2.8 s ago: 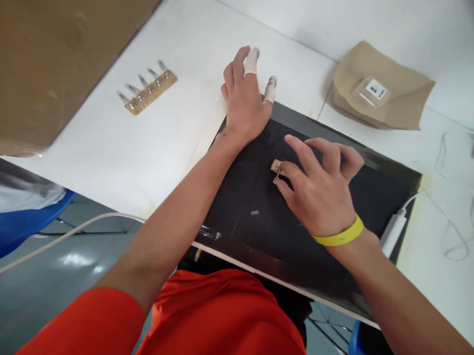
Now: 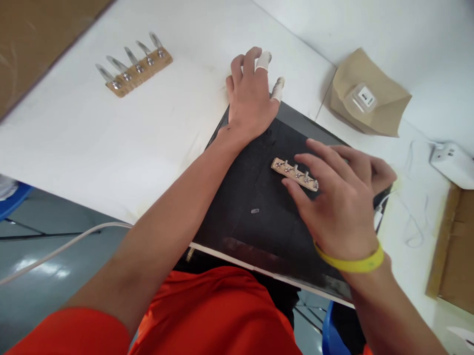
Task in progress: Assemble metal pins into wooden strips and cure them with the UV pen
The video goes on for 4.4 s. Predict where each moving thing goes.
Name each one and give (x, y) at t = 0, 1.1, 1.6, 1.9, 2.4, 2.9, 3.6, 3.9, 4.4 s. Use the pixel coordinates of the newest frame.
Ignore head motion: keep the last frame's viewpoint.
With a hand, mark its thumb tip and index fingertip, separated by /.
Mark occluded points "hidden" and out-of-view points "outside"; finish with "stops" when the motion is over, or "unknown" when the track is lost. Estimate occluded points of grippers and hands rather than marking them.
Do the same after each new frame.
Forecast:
clear artificial nail tip: (255, 211) (255, 211) (255, 211) (256, 213) (259, 215) (257, 213) (263, 212) (290, 169) (283, 161)
right hand: (291, 174)/(287, 161) (252, 211)/(259, 210) (256, 211)/(264, 214) (259, 212)/(259, 212) (261, 214)/(264, 209) (261, 216)/(262, 210) (268, 212)/(267, 208) (295, 171)/(293, 168) (288, 162)/(284, 161)

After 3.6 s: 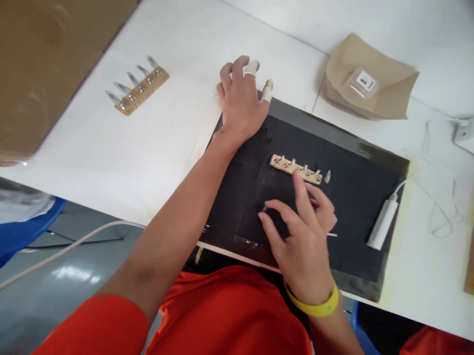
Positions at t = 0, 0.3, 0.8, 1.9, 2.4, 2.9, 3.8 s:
clear artificial nail tip: (264, 208) (288, 164) (281, 157) stops
left hand: (265, 85)/(264, 62) (266, 85)/(267, 62) (262, 87)/(260, 65) (275, 87)/(269, 64) unknown
right hand: (269, 208)/(269, 205) (292, 165)/(291, 163) (285, 157)/(282, 156) (296, 166)/(300, 155) (313, 251)/(326, 215) outside/(212, 348) unknown

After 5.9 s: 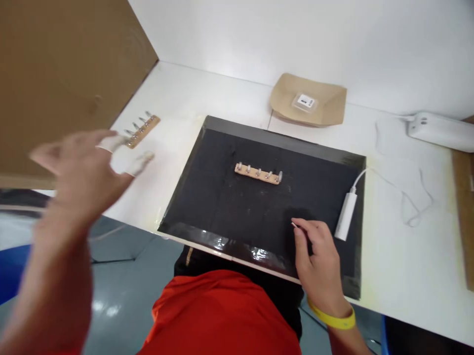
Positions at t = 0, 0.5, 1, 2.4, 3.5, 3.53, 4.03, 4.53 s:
small metal pin stand: (239, 168) (239, 168) (241, 170) (237, 168) (255, 232) (255, 232) (256, 229) (257, 227)
clear artificial nail tip: (240, 165) (240, 165) (241, 167) (237, 166) (256, 229) (256, 229) (257, 226) (258, 224)
small thin white file stick: (295, 226) (292, 215) (287, 217) (280, 220) (259, 256) (264, 249) (257, 248) (259, 243)
right hand: (298, 229)/(291, 221) (294, 218)/(298, 204) (287, 217)/(295, 201) (282, 221)/(289, 204) (273, 243)/(286, 225) (276, 241)/(294, 224) (272, 241)/(266, 244) (271, 238)/(268, 233)

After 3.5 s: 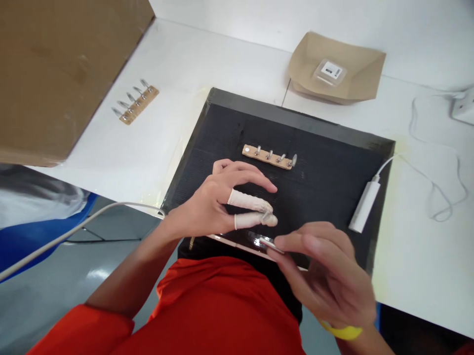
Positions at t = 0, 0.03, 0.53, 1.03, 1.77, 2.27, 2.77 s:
small metal pin stand: (265, 218) (265, 218) (266, 215) (267, 213) (273, 214) (274, 209) (271, 209)
clear artificial nail tip: (267, 215) (268, 215) (268, 212) (269, 210) (276, 211) (275, 207) (272, 207)
small thin white file stick: (271, 246) (277, 238) (267, 236) (269, 231) (265, 249) (267, 245) (269, 241)
left hand: (269, 215)/(268, 219) (269, 215)/(269, 220) (270, 212)/(269, 215) (272, 212)/(271, 213) (277, 215)/(278, 217) (278, 208)/(278, 209) (274, 208)/(274, 210)
right hand: (286, 231)/(313, 211) (289, 229)/(324, 210) (284, 229)/(279, 233) (284, 225)/(282, 221) (278, 236)/(278, 230) unknown

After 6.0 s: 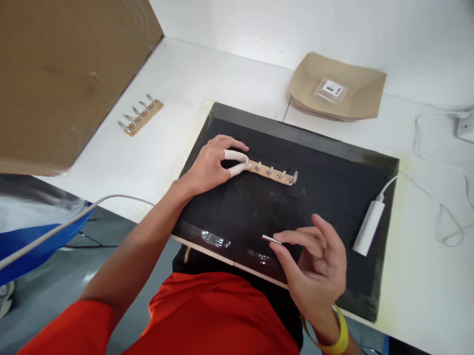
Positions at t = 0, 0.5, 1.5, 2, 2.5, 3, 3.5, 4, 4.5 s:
small thin white file stick: (272, 240) (272, 243) (278, 248) (279, 248) (278, 249) stops
left hand: (249, 164)/(249, 164) (247, 171)/(247, 161) (251, 169)/(253, 161) (246, 174)/(253, 149) (232, 189)/(235, 187) (246, 157)/(244, 163) (250, 158)/(247, 161) (250, 164)/(247, 163) (256, 163)/(251, 162)
right hand: (276, 239)/(317, 213) (277, 241)/(309, 216) (282, 245)/(312, 223) (283, 246)/(313, 224) (282, 247)/(311, 225) (278, 245)/(306, 224) (277, 245)/(304, 223) stops

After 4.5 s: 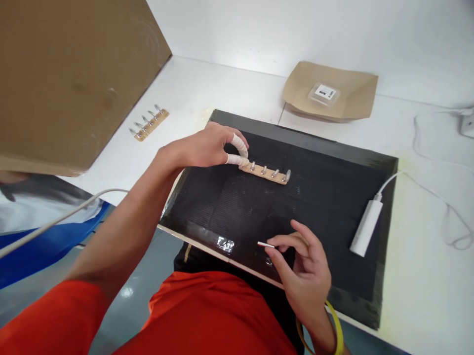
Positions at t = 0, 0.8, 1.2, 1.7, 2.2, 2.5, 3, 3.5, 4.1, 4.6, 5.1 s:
left hand: (249, 162)/(246, 163) (245, 163)/(251, 162) (244, 160)/(244, 163) (243, 169)/(247, 165) (244, 168)/(247, 164) (244, 166)/(248, 162) (246, 166)/(248, 162) (245, 166)/(249, 163) (242, 165)/(245, 165) (244, 164)/(244, 164) (243, 158)/(242, 161)

